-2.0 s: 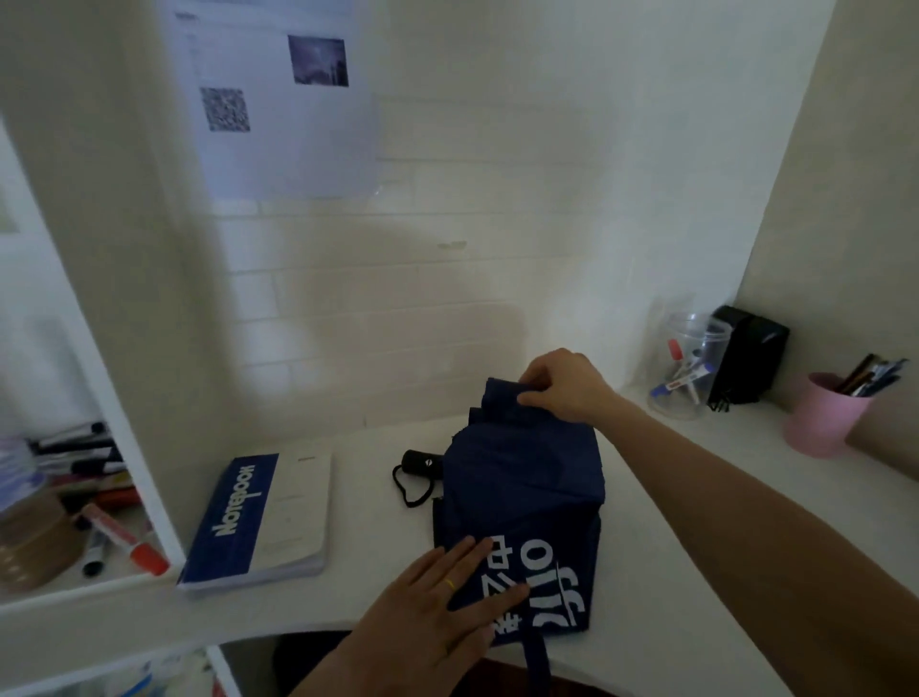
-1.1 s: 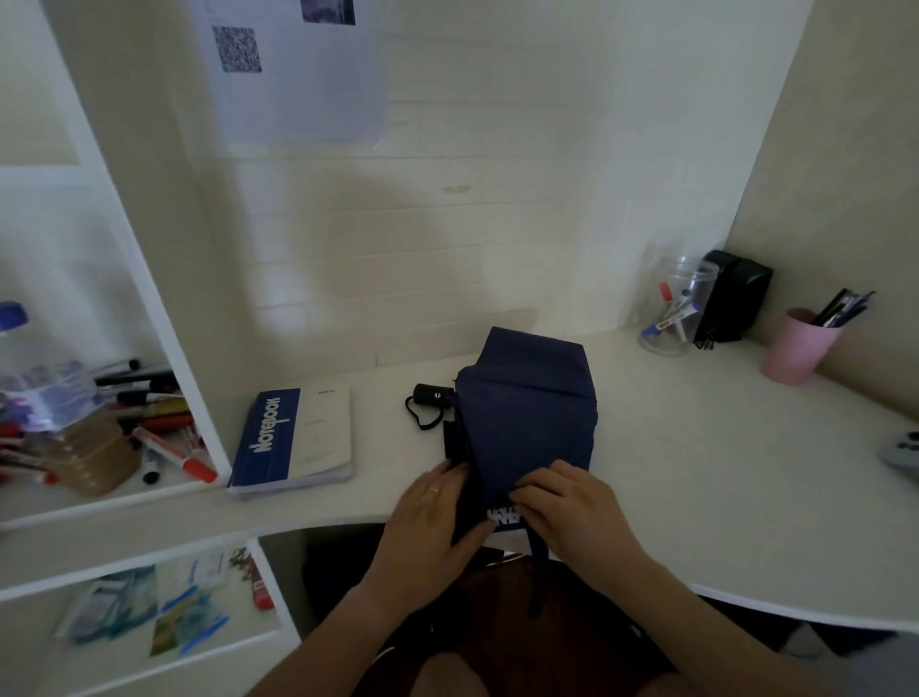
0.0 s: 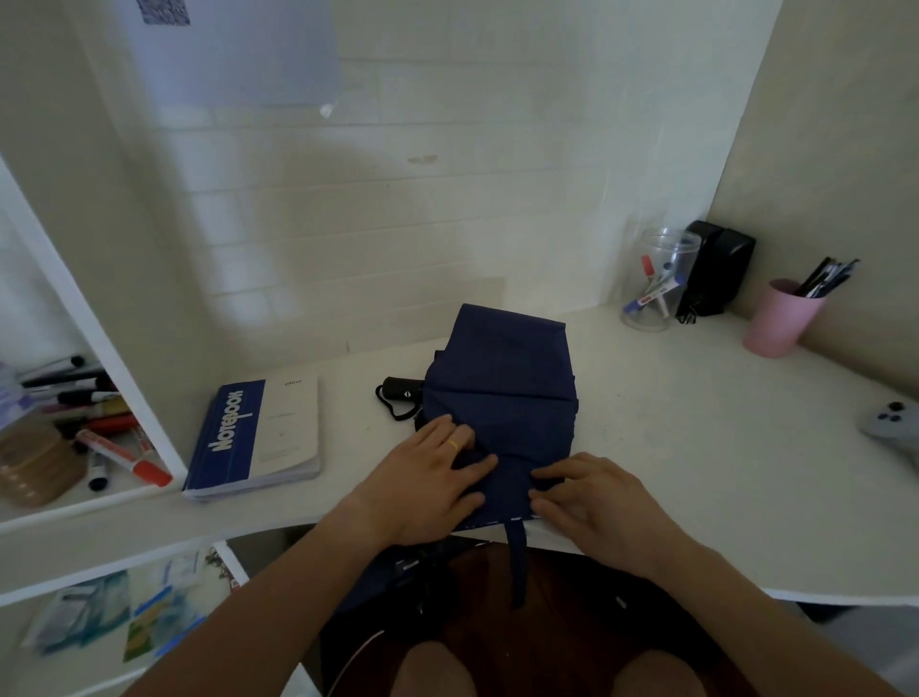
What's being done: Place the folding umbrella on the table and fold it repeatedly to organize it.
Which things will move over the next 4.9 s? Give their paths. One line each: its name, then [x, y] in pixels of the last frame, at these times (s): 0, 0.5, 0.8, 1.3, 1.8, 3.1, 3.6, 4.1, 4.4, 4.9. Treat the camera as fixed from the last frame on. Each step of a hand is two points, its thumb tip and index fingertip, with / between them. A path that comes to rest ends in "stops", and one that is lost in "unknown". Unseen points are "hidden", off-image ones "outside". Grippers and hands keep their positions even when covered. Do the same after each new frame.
navy blue folding umbrella: [501, 410] [501, 407] [509, 388] [509, 389] [501, 397] stops
left hand: [483, 490]/[489, 451] [478, 488]/[490, 431] [461, 451]/[476, 414] [465, 455]/[478, 411] [465, 456]/[469, 416] [485, 449]/[497, 412] [485, 458]/[499, 418] [484, 460]/[495, 415] stops
right hand: [538, 497]/[532, 503] [526, 476]/[512, 421] [531, 453]/[520, 403] [525, 318]/[546, 301] [543, 419]/[532, 404] [558, 476]/[553, 471] [522, 450]/[510, 407] [546, 339]/[547, 341] [519, 322]/[529, 316] [537, 334]/[566, 324]

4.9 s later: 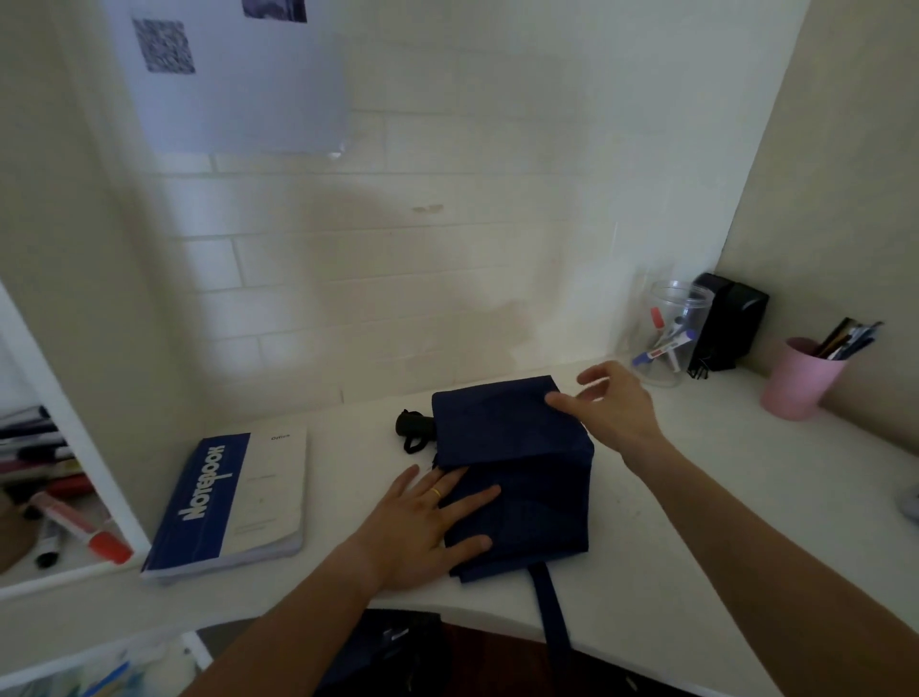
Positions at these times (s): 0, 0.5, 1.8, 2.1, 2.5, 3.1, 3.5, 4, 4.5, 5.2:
navy blue folding umbrella: [511, 471] [512, 478] [514, 488] [517, 487] [517, 484] [517, 486] [508, 492] [506, 499] stops
left hand: [487, 538]/[496, 482] [487, 538]/[496, 483] [461, 444]/[449, 431] [462, 440]/[458, 431] [469, 430]/[467, 433] [474, 439]/[472, 444] [459, 469]/[468, 472] [464, 463]/[472, 464] [446, 449]/[459, 470] [461, 463]/[460, 476]
right hand: [547, 396]/[578, 384] [559, 422]/[553, 394] [579, 442]/[572, 449] [570, 422]/[576, 416] [570, 429]/[579, 414] [576, 447]/[584, 421] [583, 499]/[590, 495] [555, 518]/[567, 511] [560, 488]/[566, 505] [562, 552]/[566, 530]

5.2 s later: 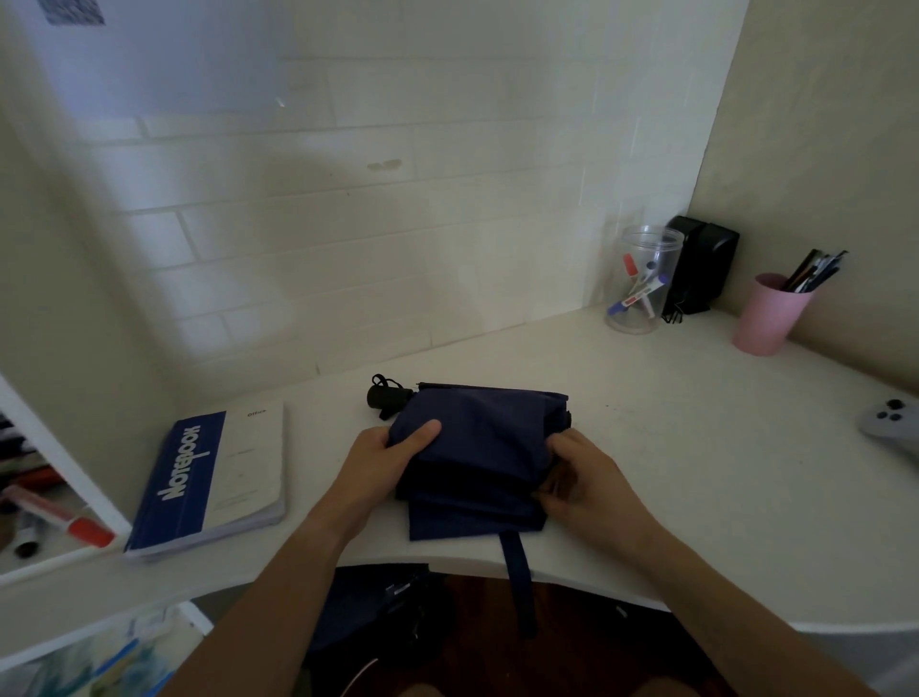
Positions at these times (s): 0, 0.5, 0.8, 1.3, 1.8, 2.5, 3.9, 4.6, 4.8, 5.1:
left hand: [435, 420]/[436, 434] [438, 450]/[408, 501] [436, 477]/[409, 508] [439, 486]/[393, 518] [440, 487]/[414, 521] [451, 531]/[404, 505] [494, 531]/[510, 477] [492, 535]/[510, 482] stops
right hand: [539, 497]/[540, 475] [535, 460]/[567, 492] [548, 442]/[557, 485] [540, 458]/[578, 495] [549, 502]/[541, 493] [557, 496]/[589, 507] [532, 519]/[514, 464] [495, 412]/[494, 404] [516, 453]/[495, 412] [495, 423]/[497, 422]

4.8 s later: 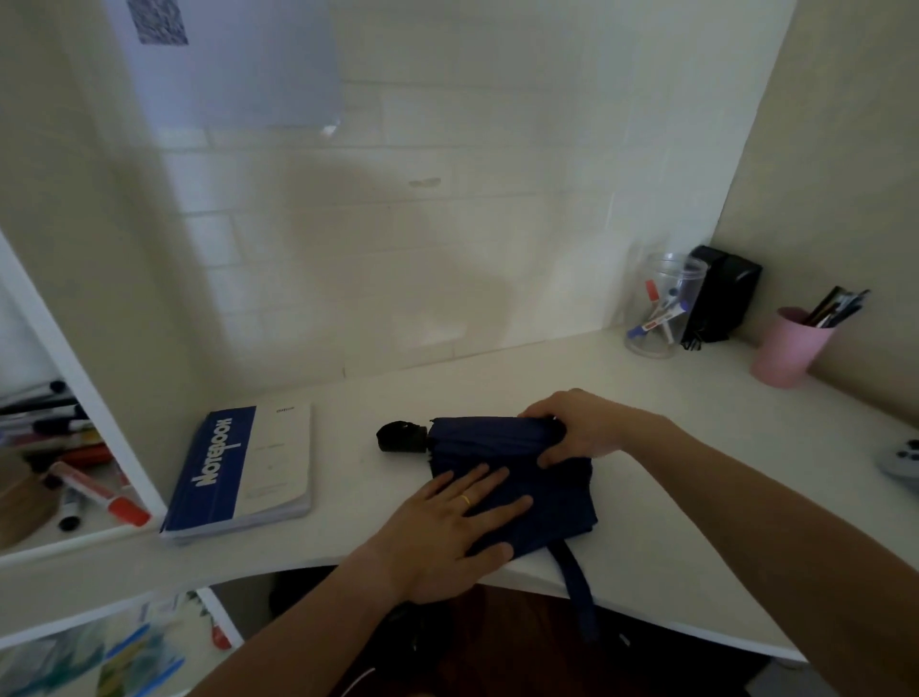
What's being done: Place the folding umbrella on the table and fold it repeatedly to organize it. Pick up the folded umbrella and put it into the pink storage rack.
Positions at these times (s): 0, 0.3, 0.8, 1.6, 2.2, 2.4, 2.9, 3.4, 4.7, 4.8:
navy blue folding umbrella: [510, 467] [511, 468] [512, 476] [515, 475] [524, 480] [529, 479] [537, 486] [548, 501] [583, 530] [582, 529]
left hand: [512, 544]/[531, 492] [515, 549]/[533, 496] [511, 550]/[532, 500] [499, 539]/[510, 486] [480, 472]/[488, 446] [497, 479]/[498, 452] [511, 499]/[514, 470] [530, 507]/[533, 467] [580, 552]/[572, 522] [573, 541]/[573, 521]
right hand: [536, 465]/[516, 424] [517, 435]/[518, 435] [522, 455]/[515, 435] [541, 465]/[527, 433] [554, 465]/[536, 445] [570, 472]/[547, 441] [591, 488]/[568, 470] [595, 556]/[606, 513] [618, 506]/[619, 496] [622, 501]/[620, 493]

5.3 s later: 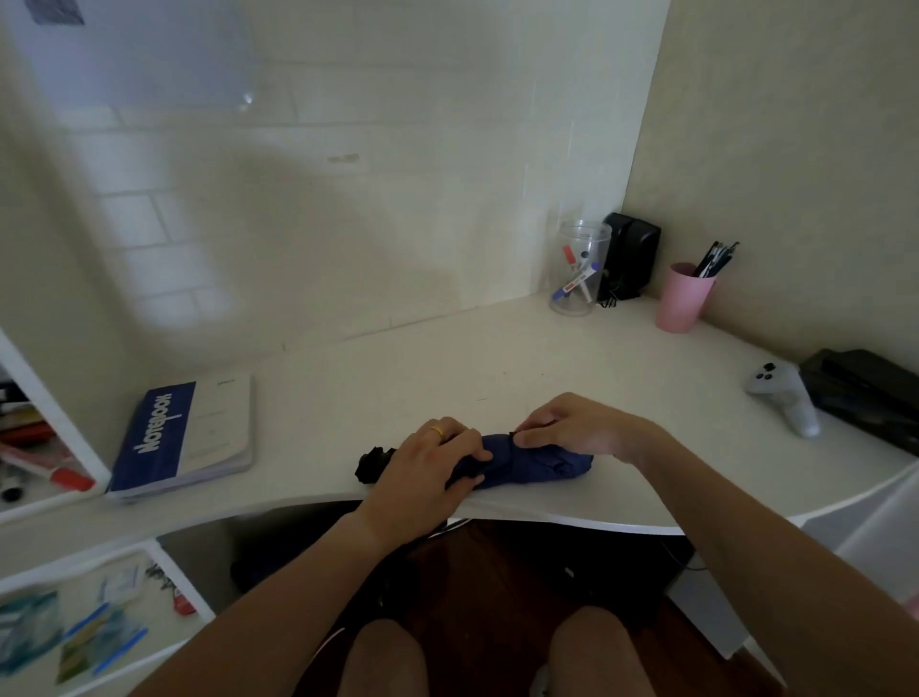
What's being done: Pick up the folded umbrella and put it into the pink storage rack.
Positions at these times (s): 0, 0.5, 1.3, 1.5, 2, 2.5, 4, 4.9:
navy blue folding umbrella: [492, 457] [473, 453] [468, 344] [464, 335] [488, 317] [543, 429] outside outside
left hand: [479, 475]/[481, 457] [531, 446]/[500, 418] [475, 236]/[470, 244] [509, 272]/[482, 273] [555, 312]/[526, 332] [513, 313]/[543, 324] outside outside
right hand: [518, 438]/[515, 441] [512, 440]/[516, 420] [506, 406]/[478, 376] [518, 377]/[502, 390] [543, 386]/[502, 419] [641, 476]/[577, 537] outside outside

